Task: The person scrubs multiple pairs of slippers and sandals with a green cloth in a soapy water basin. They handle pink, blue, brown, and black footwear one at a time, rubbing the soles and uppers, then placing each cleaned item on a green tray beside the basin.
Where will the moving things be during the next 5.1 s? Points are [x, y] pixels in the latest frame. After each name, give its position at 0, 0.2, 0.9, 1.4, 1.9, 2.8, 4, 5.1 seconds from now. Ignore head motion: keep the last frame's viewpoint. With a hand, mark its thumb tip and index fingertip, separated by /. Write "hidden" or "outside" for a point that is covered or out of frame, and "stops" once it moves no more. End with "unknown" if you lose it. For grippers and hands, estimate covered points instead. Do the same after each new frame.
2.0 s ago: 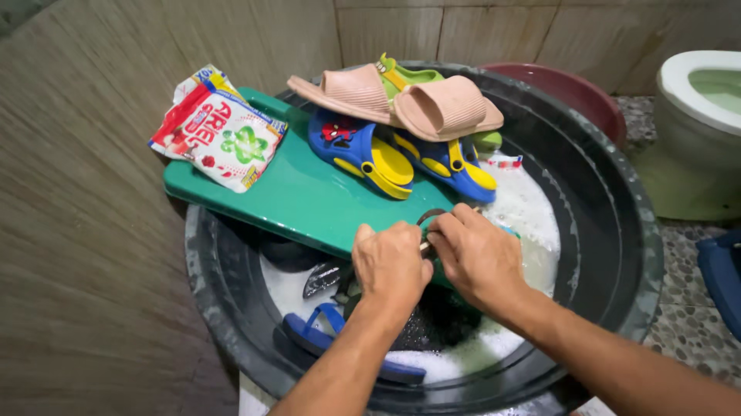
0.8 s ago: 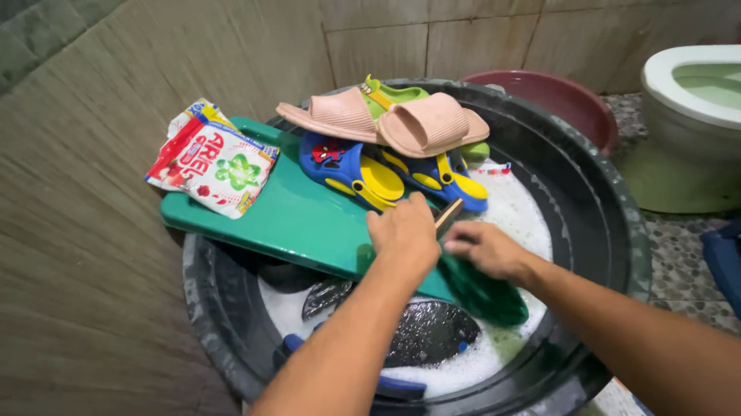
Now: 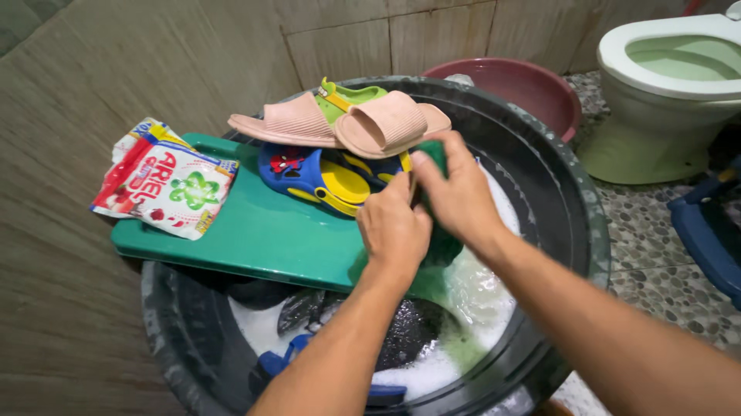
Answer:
brown flip-flop: [410, 202] [415, 213] [420, 314] [395, 260] [359, 315] [364, 279] [374, 285] [377, 298]
green and light blue cloth: [440, 220] [448, 231] [475, 259] [471, 217] [447, 238] [511, 260] [447, 266] [453, 290]
left hand: [418, 198]/[412, 189] [421, 221]/[419, 198] [441, 268]/[395, 248] [411, 259]/[402, 243] [410, 246]/[413, 244] [385, 253]/[388, 236] [414, 245]/[408, 247] [423, 259]/[414, 255]
right hand: [426, 160]/[425, 147] [431, 151]/[424, 154] [474, 197]/[485, 203] [487, 193]/[467, 182] [440, 195]/[433, 197] [482, 268]/[471, 250] [434, 209]/[434, 202] [432, 217]/[434, 219]

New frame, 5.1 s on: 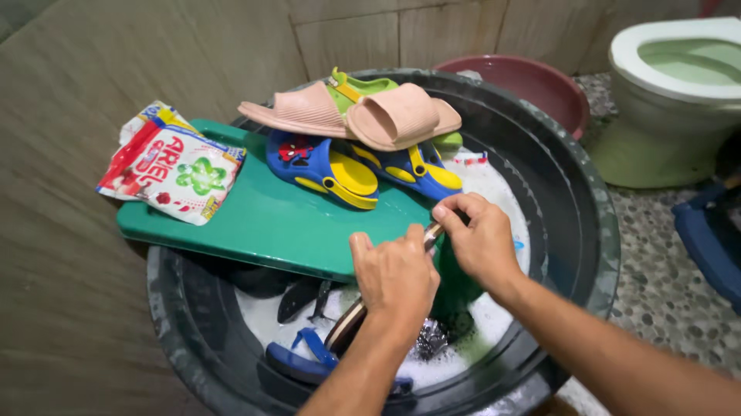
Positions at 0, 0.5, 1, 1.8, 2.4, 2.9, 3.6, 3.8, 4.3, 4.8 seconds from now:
brown flip-flop: [380, 289] [387, 286] [381, 285] [348, 293] [346, 298] [348, 297] [354, 298] [359, 298] [396, 271] [373, 278]
green and light blue cloth: [456, 283] [464, 284] [443, 274] [444, 276] [436, 284] [442, 291] [448, 289] [457, 300] [467, 293] [482, 299]
left hand: [427, 251]/[417, 247] [433, 250]/[416, 243] [416, 247]/[395, 246] [389, 241]/[389, 244] [393, 261]/[386, 252] [400, 261]/[390, 256] [402, 264]/[390, 263] [408, 266]/[391, 264] [402, 326]/[348, 241] [346, 319]/[326, 267]
right hand: [437, 210]/[439, 211] [438, 213]/[441, 213] [424, 213]/[425, 215] [421, 228]/[417, 219] [407, 230]/[404, 227] [411, 233]/[408, 228] [414, 238]/[408, 232] [423, 250]/[415, 244] [445, 217]/[442, 213] [444, 261]/[428, 239]

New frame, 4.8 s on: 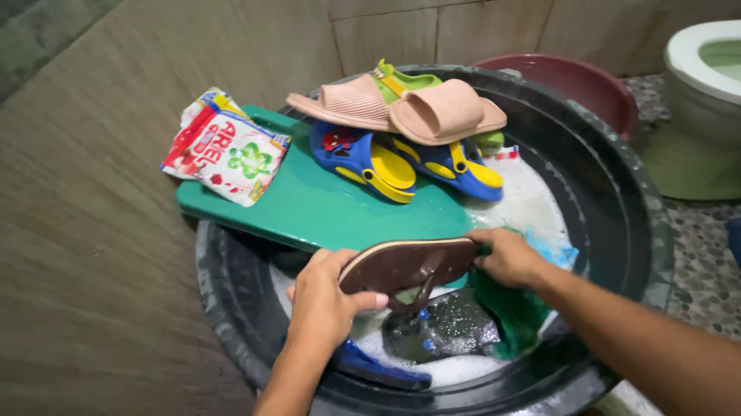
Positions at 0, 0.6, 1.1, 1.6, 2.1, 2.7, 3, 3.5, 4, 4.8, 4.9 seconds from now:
brown flip-flop: [408, 268] [412, 277] [417, 282] [407, 284] [407, 278] [426, 305] [413, 308] [440, 322] [384, 229] [401, 274] [386, 260]
green and light blue cloth: [515, 298] [496, 264] [523, 271] [501, 284] [509, 309] [501, 298] [466, 284] [476, 292] [519, 323] [465, 240] [431, 265]
left hand: [381, 303]/[365, 252] [395, 279]/[381, 257] [405, 276]/[395, 256] [402, 273]/[390, 254] [397, 247]/[371, 233] [414, 287]/[406, 234] [391, 239]/[405, 241] [435, 277]/[423, 265] [388, 218]/[350, 201] [381, 267]/[383, 265] [386, 252]/[392, 245]
right hand: [478, 257]/[463, 235] [464, 222]/[463, 201] [438, 235]/[432, 237] [431, 236]/[428, 237] [445, 246]/[442, 257] [473, 309]/[465, 239] [464, 260]/[446, 233] [428, 219]/[437, 220] [485, 329]/[483, 257] [466, 204]/[465, 167] [425, 224]/[423, 193]

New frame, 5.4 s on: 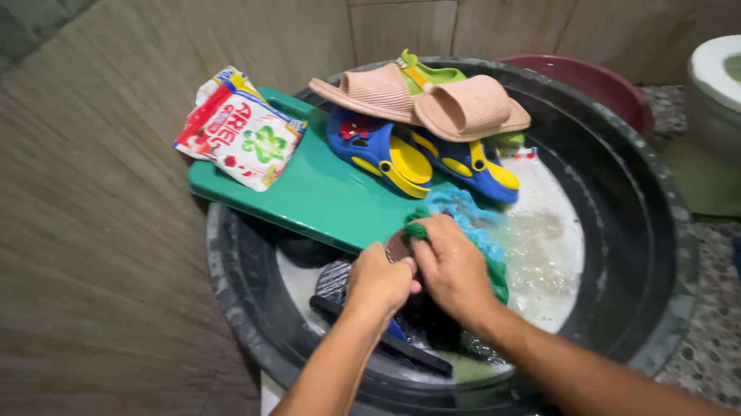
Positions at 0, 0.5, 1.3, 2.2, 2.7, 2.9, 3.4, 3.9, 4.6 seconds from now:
brown flip-flop: [401, 248] [417, 263] [380, 203] stops
green and light blue cloth: [465, 237] [468, 249] [566, 282] [566, 282] [566, 282] [553, 244] [465, 211] [476, 212] [534, 242]
blue flip-flop with black sole: [446, 329] [446, 329] [493, 337] [487, 254] [465, 227] [449, 239] [430, 230] [446, 236] [454, 258]
left hand: [412, 258]/[401, 256] [414, 259]/[405, 251] [307, 271]/[317, 260] [371, 298]/[354, 278] [436, 241]/[435, 246] [416, 245]/[397, 242] [425, 234]/[405, 237] [424, 245]/[408, 242] [413, 251]/[411, 247]
right hand: [426, 245]/[426, 233] [440, 232]/[440, 223] [441, 362]/[410, 328] [506, 208]/[497, 210] [517, 202]/[498, 228] [519, 241]/[539, 188] [461, 232]/[457, 205] [479, 228]/[470, 215] [521, 246]/[516, 235]

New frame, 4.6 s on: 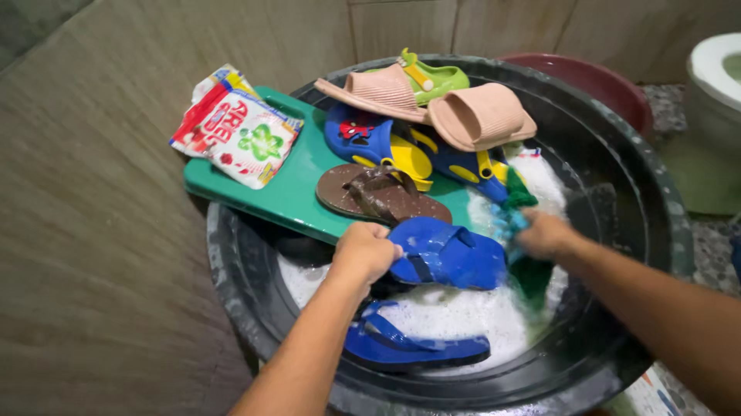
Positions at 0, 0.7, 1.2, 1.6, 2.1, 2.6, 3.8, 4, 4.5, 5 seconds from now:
green and light blue cloth: [523, 237] [460, 250] [522, 278] [532, 256] [461, 279] [488, 260] [456, 259] [477, 245] [506, 300] [474, 263]
blue flip-flop with black sole: [446, 254] [436, 268] [437, 236] [450, 221] [426, 228] [431, 228] [430, 198] [433, 215] [456, 231] [438, 211]
left hand: [406, 248]/[404, 245] [429, 259]/[420, 237] [397, 224]/[400, 209] [420, 255]/[407, 223] [417, 251]/[402, 218] [424, 252]/[418, 253] [431, 237]/[428, 205] [436, 221]/[410, 203] [458, 268]/[435, 246] [439, 255]/[423, 228]
right hand: [514, 240]/[508, 230] [461, 217]/[466, 229] [504, 248]/[512, 211] [541, 209]/[526, 197] [440, 233]/[437, 224] [468, 217]/[471, 218] [449, 209]/[450, 206] [499, 189]/[498, 188] [478, 256]/[477, 249] [471, 233]/[461, 226]

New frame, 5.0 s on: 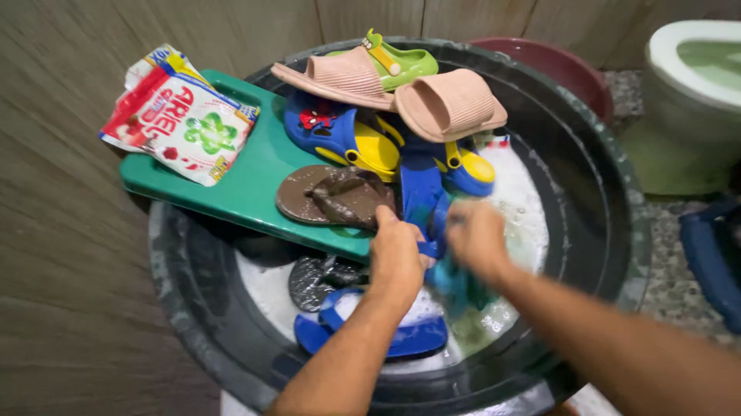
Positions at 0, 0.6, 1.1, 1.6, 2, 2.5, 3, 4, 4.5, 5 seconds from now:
green and light blue cloth: [461, 266] [484, 291] [480, 264] [485, 277] [486, 324] [449, 316] [449, 316] [481, 262] [446, 229] [448, 231]
blue flip-flop with black sole: [423, 210] [434, 239] [439, 259] [348, 245] [341, 297] [337, 322] [380, 377] [429, 350] stops
blue flip-flop with black sole: [370, 330] [370, 330] [370, 330] [370, 330] [370, 330] [345, 356] [476, 243] [428, 256] [409, 257] [404, 257]
left hand: [425, 257]/[407, 228] [411, 256]/[418, 240] [418, 249]/[432, 234] [303, 205]/[342, 192] [306, 295]/[296, 282] [329, 289]/[307, 290] [380, 319]/[354, 320] [388, 260]/[370, 251] stops
right hand: [457, 232]/[447, 225] [489, 251]/[473, 246] [464, 232]/[460, 218] [465, 248]/[464, 235] [436, 328]/[421, 297] [365, 382]/[371, 359] [507, 230]/[514, 225] [484, 268]/[496, 236] [455, 251]/[454, 231] [443, 242]/[446, 236]

